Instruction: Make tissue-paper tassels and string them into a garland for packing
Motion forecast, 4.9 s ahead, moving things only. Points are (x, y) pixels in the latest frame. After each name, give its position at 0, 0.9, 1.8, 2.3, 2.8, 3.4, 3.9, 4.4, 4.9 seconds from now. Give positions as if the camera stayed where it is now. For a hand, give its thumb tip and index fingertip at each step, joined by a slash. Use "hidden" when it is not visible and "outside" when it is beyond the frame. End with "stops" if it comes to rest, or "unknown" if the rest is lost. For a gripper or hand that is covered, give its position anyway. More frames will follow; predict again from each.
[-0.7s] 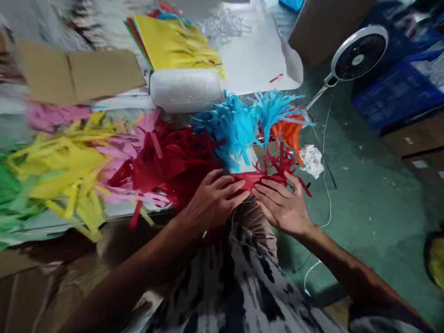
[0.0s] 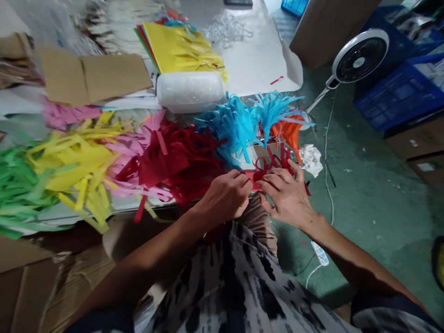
left hand: (246, 193)/(249, 188) (238, 191)/(239, 189) (231, 184)/(226, 189) (230, 181)/(224, 186) (219, 191)/(227, 192) (240, 187)/(242, 188) (239, 193)/(248, 184) (242, 185)/(239, 188) (234, 189)/(236, 188)
right hand: (261, 192)/(256, 186) (264, 190)/(261, 189) (260, 182)/(262, 184) (257, 178)/(265, 184) (275, 190)/(264, 184) (258, 189)/(254, 184) (263, 196)/(255, 190) (262, 185)/(258, 185) (260, 185)/(256, 184)

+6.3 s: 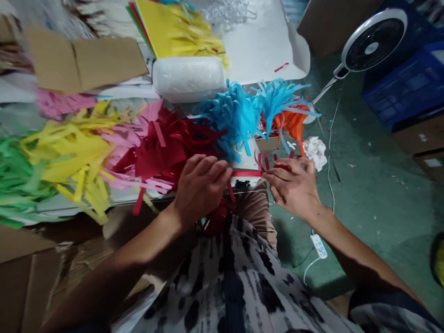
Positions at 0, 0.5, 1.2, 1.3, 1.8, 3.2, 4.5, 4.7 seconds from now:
red fringed tissue-paper piece: (247, 173) (251, 172) (246, 171) (251, 171) (247, 185) (191, 173) (170, 170) (188, 184)
left hand: (226, 178)/(234, 173) (243, 174)/(242, 177) (233, 170)/(235, 170) (237, 176)/(244, 174) (239, 195)/(245, 188) (200, 172)/(201, 176) (176, 175)/(175, 168) (189, 192)/(187, 187)
right hand: (272, 181)/(263, 178) (257, 174)/(256, 174) (261, 168)/(261, 168) (262, 172)/(256, 171) (252, 191)/(250, 182) (195, 170)/(193, 176) (172, 126)/(178, 127) (195, 182)/(195, 178)

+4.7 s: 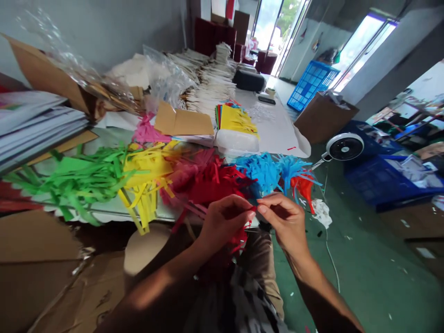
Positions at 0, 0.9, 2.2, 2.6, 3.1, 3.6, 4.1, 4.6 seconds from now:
red fringed tissue-paper piece: (254, 209) outside outside (307, 311) (284, 284) (271, 266) (295, 261) (297, 249)
left hand: (258, 214)/(250, 211) (319, 311)/(301, 298) (305, 313)/(294, 306) (292, 292)/(288, 293) (279, 283)/(274, 283) (270, 275)/(265, 275) (284, 268)/(280, 268) (282, 257)/(282, 258)
right hand: (258, 209)/(259, 206) (310, 297)/(314, 304) (299, 307)/(304, 307) (294, 290)/(295, 288) (280, 285)/(281, 285) (273, 273)/(272, 274) (285, 269)/(287, 264) (286, 262)/(287, 260)

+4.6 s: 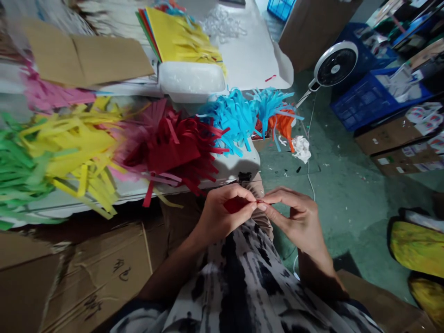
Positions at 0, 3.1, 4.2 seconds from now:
red fringed tissue-paper piece: (257, 201) (267, 101) (267, 101)
red fringed tissue-paper piece: hidden (166, 159) (177, 139)
left hand: (255, 204)/(254, 205) (132, 185)/(130, 174) (158, 155)/(165, 149)
right hand: (259, 207)/(258, 207) (178, 161)/(176, 167) (190, 121)/(192, 129)

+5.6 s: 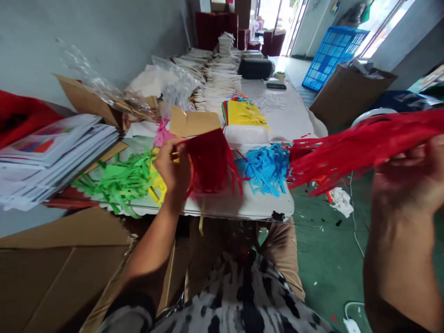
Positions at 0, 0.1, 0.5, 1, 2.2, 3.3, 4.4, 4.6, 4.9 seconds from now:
red fringed tissue-paper piece: (392, 136) (400, 145) (298, 199) (298, 225) (277, 206) (272, 206) (278, 203) (276, 205) (277, 208)
stack of red fringed tissue sheets: (208, 162) (222, 168) stops
left hand: (184, 145)/(187, 144) (206, 153)/(210, 151) (253, 182)/(257, 176) (298, 227)/(288, 221) (280, 234)/(285, 206) (258, 206)/(254, 212) (277, 227)/(285, 216) (261, 220)/(268, 217) (265, 224)/(268, 218)
right hand: (395, 137)/(380, 146) (392, 150)/(378, 154) (316, 188)/(314, 192) (325, 226)/(293, 207) (288, 198)/(291, 196) (287, 205)/(289, 208) (303, 224)/(291, 212) (293, 225)/(285, 214) (291, 225)/(284, 218)

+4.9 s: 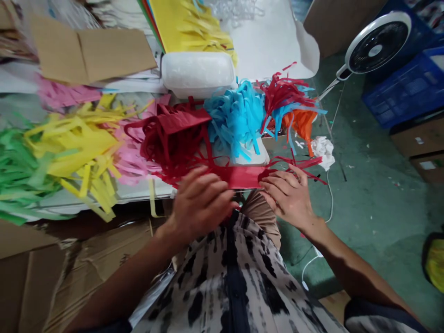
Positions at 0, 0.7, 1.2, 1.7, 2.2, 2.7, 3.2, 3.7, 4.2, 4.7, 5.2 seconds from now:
red fringed tissue-paper piece: (246, 177) (246, 179) (243, 178) (247, 179) (243, 184) (239, 185) (238, 186) (237, 186) (234, 187) (242, 186) (241, 185)
left hand: (231, 200)/(234, 193) (233, 182)/(230, 185) (229, 176)/(219, 182) (234, 192)/(244, 187) (232, 196)/(238, 190) (229, 195)/(232, 193) (226, 190)/(225, 191) (222, 185)/(218, 187) (208, 194)/(220, 192) (237, 188)/(235, 191) (236, 188)/(234, 187)
right hand: (264, 192)/(256, 186) (261, 177)/(263, 180) (259, 176)/(264, 179) (273, 184)/(262, 181) (256, 194)/(248, 187) (252, 192)/(248, 186) (253, 188)/(253, 187) (253, 183)/(257, 184) (262, 194)/(248, 188) (254, 190)/(250, 186) (251, 188)/(249, 185)

